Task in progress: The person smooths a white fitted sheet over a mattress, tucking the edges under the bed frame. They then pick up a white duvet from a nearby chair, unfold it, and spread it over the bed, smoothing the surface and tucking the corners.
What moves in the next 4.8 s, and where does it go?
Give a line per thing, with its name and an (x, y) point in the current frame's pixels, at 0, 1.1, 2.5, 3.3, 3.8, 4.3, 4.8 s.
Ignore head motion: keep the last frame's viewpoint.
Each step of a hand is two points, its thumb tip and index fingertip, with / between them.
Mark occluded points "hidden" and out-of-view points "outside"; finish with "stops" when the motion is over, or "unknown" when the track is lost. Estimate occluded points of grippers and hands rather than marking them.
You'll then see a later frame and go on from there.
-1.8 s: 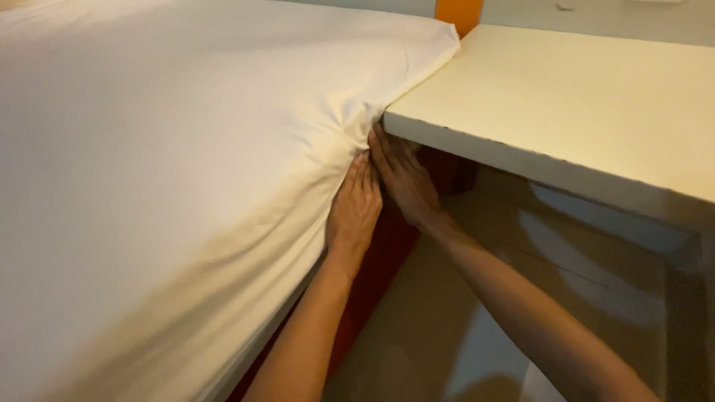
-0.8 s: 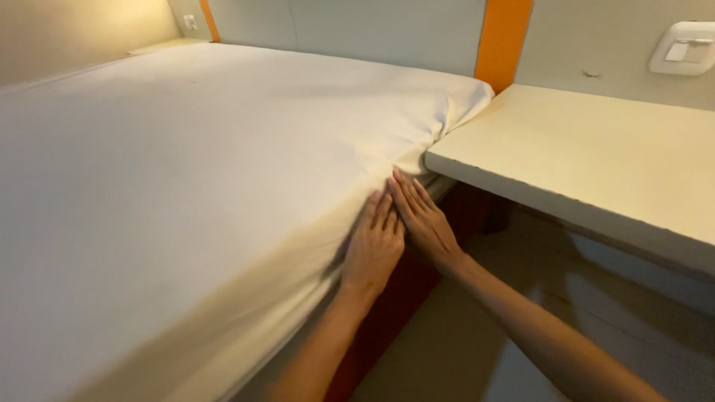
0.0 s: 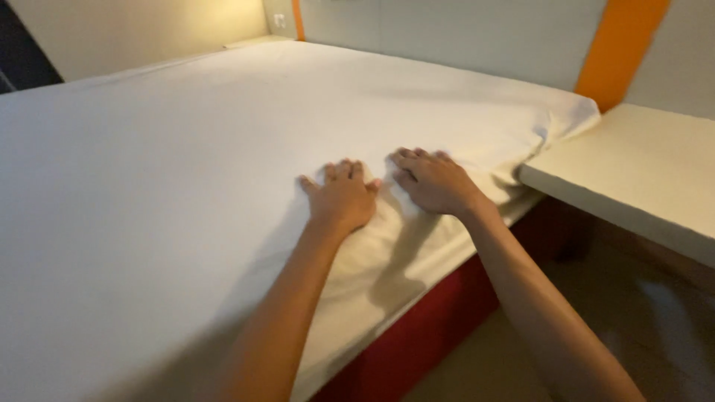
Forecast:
white fitted sheet: (212, 168) (200, 199) stops
left hand: (376, 180)/(358, 162) (420, 292)/(412, 276) (36, 317)/(90, 254) outside outside outside unknown
right hand: (396, 173)/(391, 157) (455, 284)/(478, 262) (107, 281)/(194, 233) outside unknown

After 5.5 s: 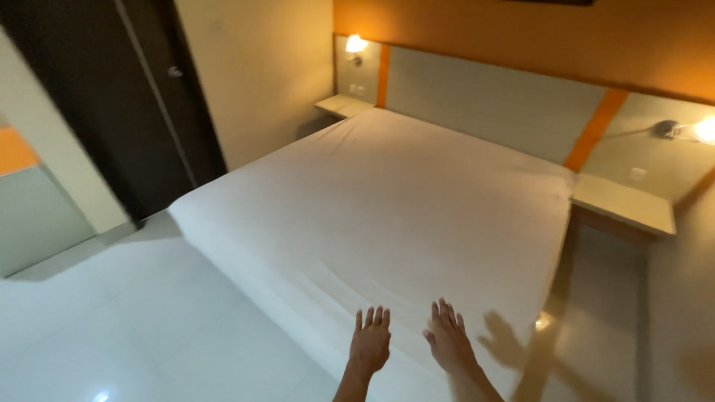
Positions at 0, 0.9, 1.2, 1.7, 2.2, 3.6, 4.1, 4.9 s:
left hand: (387, 334)/(385, 310) (247, 245)/(239, 225) (210, 219)/(205, 201) (189, 196)/(188, 181) (178, 159)/(177, 145) (191, 119)/(199, 108) (223, 111)/(232, 101) (273, 110)/(283, 103)
right hand: (425, 330)/(434, 302) (249, 233)/(257, 214) (215, 207)/(224, 190) (193, 184)/(204, 172) (183, 149)/(191, 136) (191, 114)/(207, 107) (229, 107)/(242, 99) (277, 101)/(290, 101)

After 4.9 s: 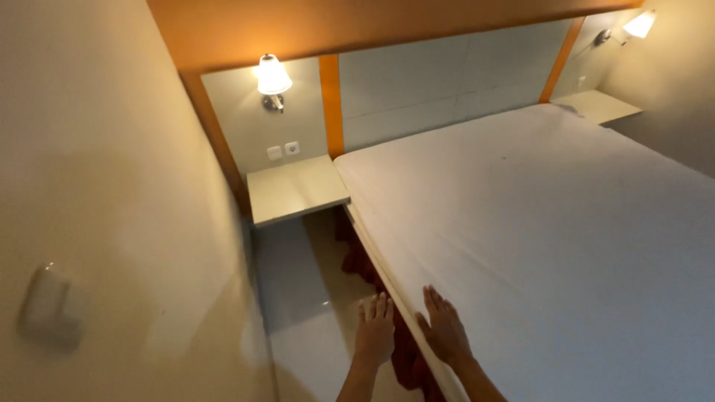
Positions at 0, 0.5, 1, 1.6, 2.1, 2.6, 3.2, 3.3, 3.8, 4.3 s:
white fitted sheet: (559, 246) (559, 246) (559, 246) (559, 246) (480, 237) (481, 234) (473, 237) (473, 239) (481, 244) (489, 247)
left hand: (388, 327)/(387, 297) (384, 297)/(384, 273) (382, 277)/(384, 256) (403, 250)/(408, 234) (398, 252)/(409, 243) (396, 254)/(406, 244) (392, 261)/(400, 247) (395, 264)/(401, 248) (400, 263)/(406, 252) (397, 269)/(407, 257)
right hand: (415, 310)/(427, 285) (410, 277)/(423, 257) (401, 271)/(414, 254) (411, 261)/(414, 245) (407, 258)/(409, 247) (403, 259)/(406, 248) (400, 276)/(403, 254) (403, 274)/(404, 255) (402, 275)/(401, 265) (403, 280)/(403, 270)

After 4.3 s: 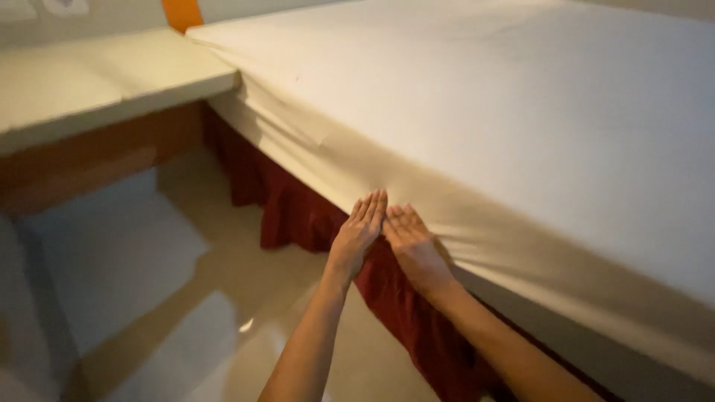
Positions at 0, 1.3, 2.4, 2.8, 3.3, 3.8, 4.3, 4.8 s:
white fitted sheet: (525, 112) (682, 128) stops
left hand: (368, 222)/(382, 190) (445, 159)/(429, 127) outside outside outside unknown
right hand: (396, 234)/(387, 214) (453, 158)/(457, 128) outside outside outside unknown

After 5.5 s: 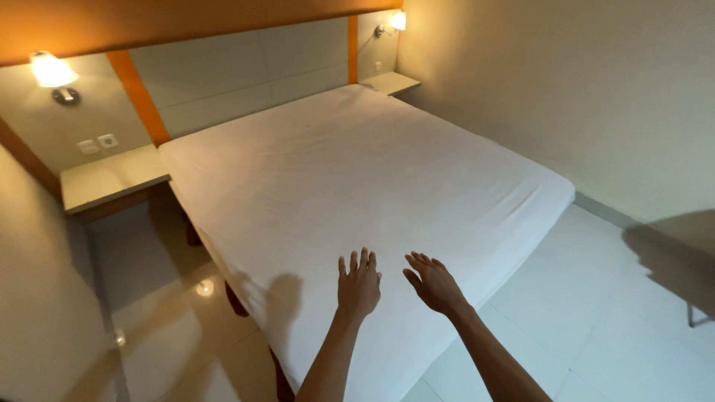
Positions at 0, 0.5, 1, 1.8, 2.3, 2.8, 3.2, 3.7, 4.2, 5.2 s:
left hand: (379, 274)/(371, 254) (406, 271)/(400, 250) (474, 263)/(466, 243) (586, 263)/(576, 243) (621, 231)/(614, 214) (701, 220)/(694, 206) outside outside outside outside
right hand: (406, 271)/(409, 257) (433, 269)/(436, 256) (500, 262)/(500, 249) (618, 261)/(614, 250) (658, 230)/(656, 222) outside outside outside outside outside

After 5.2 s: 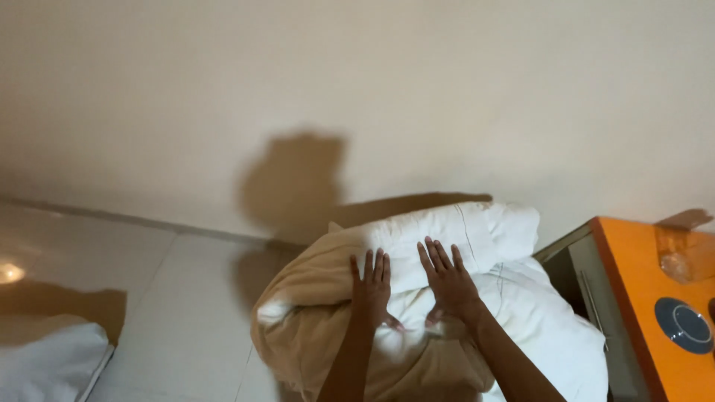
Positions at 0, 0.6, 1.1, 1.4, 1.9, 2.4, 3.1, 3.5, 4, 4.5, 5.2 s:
white duvet: (430, 307) (430, 296) (420, 303) (421, 311) (430, 317) (424, 322) (417, 322) (325, 337) (55, 397) outside hidden
left hand: (398, 330)/(382, 256) (406, 294)/(392, 251) (389, 290)/(383, 258) (386, 300)/(386, 276) (394, 274)/(394, 251) (349, 232)/(367, 193) (333, 234)/(346, 198) (200, 206)/(213, 149) outside unknown
right hand: (429, 322)/(424, 246) (433, 280)/(422, 252) (419, 270)/(411, 239) (417, 302)/(413, 267) (432, 272)/(431, 244) (451, 215)/(432, 182) (431, 218)/(408, 184) (343, 180)/(303, 129) (4, 129)/outside outside unknown

